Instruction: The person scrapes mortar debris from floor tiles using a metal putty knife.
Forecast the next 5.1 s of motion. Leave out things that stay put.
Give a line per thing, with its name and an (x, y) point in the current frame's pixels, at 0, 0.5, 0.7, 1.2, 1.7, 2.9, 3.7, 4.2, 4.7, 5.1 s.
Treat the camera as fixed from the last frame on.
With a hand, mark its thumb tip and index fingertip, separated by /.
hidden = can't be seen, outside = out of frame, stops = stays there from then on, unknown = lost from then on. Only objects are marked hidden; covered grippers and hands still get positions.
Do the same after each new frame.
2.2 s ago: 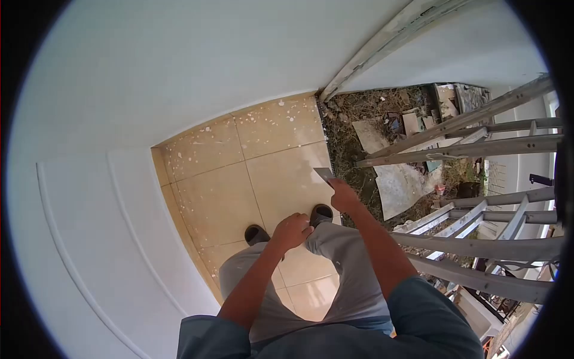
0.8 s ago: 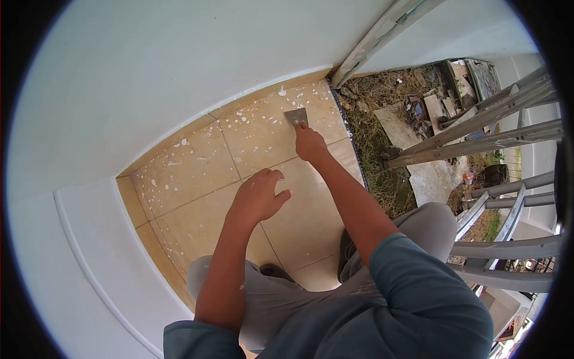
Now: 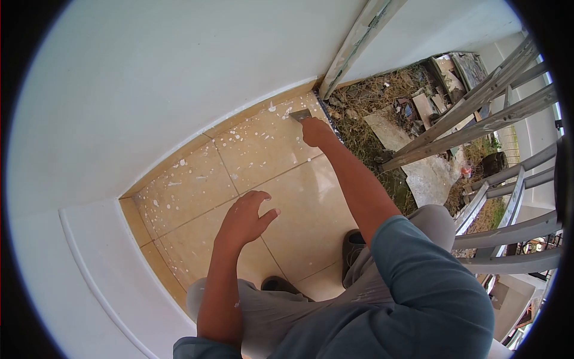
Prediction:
metal putty knife: (302, 118) (304, 109) (304, 111) (307, 105) (320, 113) (321, 116) (311, 113) (310, 117) (294, 119) (287, 122)
left hand: (278, 213)/(267, 199) (276, 214)/(264, 200) (275, 214)/(264, 200) (276, 212)/(265, 200) (278, 213)/(267, 201) (280, 211)/(269, 199) (282, 210)/(272, 197) (267, 204)/(257, 191) (276, 177)/(248, 150) (277, 179)/(249, 151)
right hand: (308, 133)/(306, 127) (308, 126)/(306, 122) (308, 124)/(307, 120) (311, 117)/(309, 114) (328, 125)/(321, 118) (326, 130)/(323, 124) (321, 129)/(312, 118) (320, 132)/(311, 121) (303, 135)/(298, 128) (294, 137)/(291, 130)

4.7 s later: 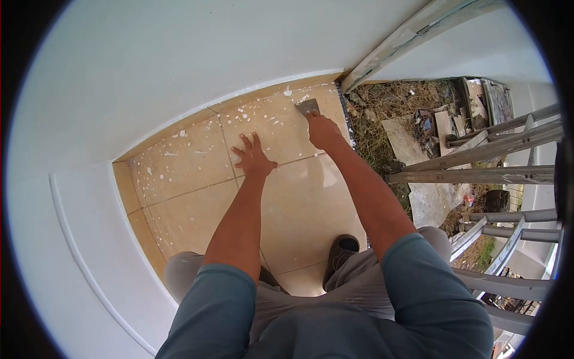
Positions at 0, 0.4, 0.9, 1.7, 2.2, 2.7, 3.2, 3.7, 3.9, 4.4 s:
metal putty knife: (309, 109) (301, 111) (290, 100) (305, 113) (311, 100) (323, 93) (334, 102) (335, 91) (354, 113) (355, 157)
right hand: (315, 129)/(311, 119) (305, 129)/(303, 120) (291, 118)/(292, 109) (305, 129)/(306, 122) (312, 112)/(310, 106) (328, 111)/(324, 103) (340, 116)/(334, 104) (343, 109)/(335, 94) (361, 132)/(356, 117) (364, 177)/(358, 161)

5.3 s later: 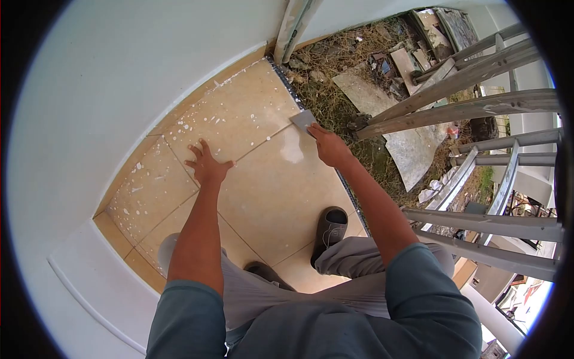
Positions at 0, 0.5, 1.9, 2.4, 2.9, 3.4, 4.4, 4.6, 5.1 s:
metal putty knife: (306, 123) (307, 128) (303, 108) (298, 100) (289, 100) (289, 97) (271, 83) (269, 74) (267, 68)
right hand: (320, 142)/(310, 127) (319, 148)/(310, 132) (318, 122)/(304, 109) (311, 121)/(300, 108) (302, 120)/(292, 105) (301, 117)/(291, 102) (284, 99)/(275, 87) (285, 94)/(274, 79) (285, 79)/(272, 68)

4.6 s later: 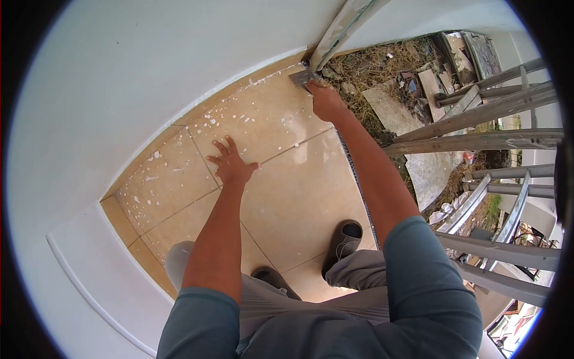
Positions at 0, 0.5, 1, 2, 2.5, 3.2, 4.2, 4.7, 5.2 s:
metal putty knife: (305, 80) (304, 74) (301, 80) (244, 99) (312, 144) (311, 122) (303, 80) (305, 86) (321, 129)
left hand: (259, 169)/(228, 137) (258, 166)/(227, 135) (257, 168)/(226, 137) (243, 191)/(201, 154) stops
right hand: (319, 102)/(309, 85) (321, 87)/(309, 74) (315, 95)/(305, 81) (249, 119)/(247, 107) (322, 169)/(313, 150) (320, 147)/(313, 129) (307, 96)/(304, 90) (313, 107)/(305, 91) (336, 152)/(324, 134)

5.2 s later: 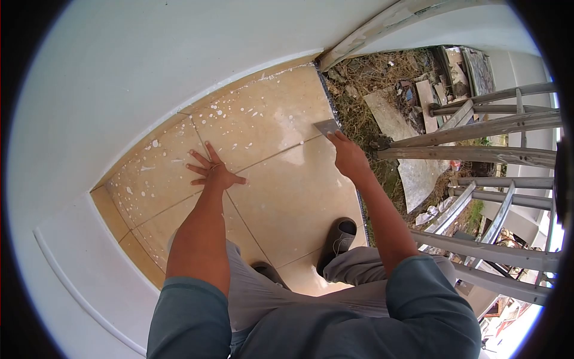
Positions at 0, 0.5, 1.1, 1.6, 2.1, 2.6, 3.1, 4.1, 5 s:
metal putty knife: (329, 130) (330, 136) (337, 119) (340, 119) (350, 124) (345, 123) (345, 120) (343, 111) (342, 114)
right hand: (341, 153)/(331, 135) (337, 160)/(329, 140) (347, 139)/(338, 123) (354, 136)/(342, 122) (363, 136)/(350, 120) stops

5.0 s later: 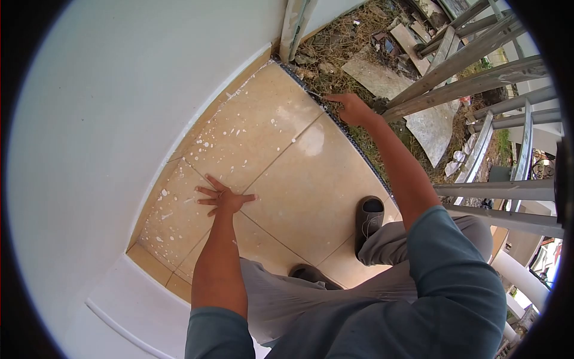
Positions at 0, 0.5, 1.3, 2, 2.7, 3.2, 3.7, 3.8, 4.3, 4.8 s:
metal putty knife: (319, 97) (312, 94) (302, 70) (335, 115) (331, 108) (331, 110) (331, 112) (332, 114) (328, 121) (323, 116)
right hand: (345, 111)/(326, 99) (327, 107)/(315, 98) (322, 83)/(305, 69) (350, 132)/(336, 119) (358, 122)/(339, 110) (357, 126)/(336, 113) (354, 125)/(336, 113) (355, 128)/(337, 116) (349, 139)/(334, 124) (346, 136)/(329, 122)

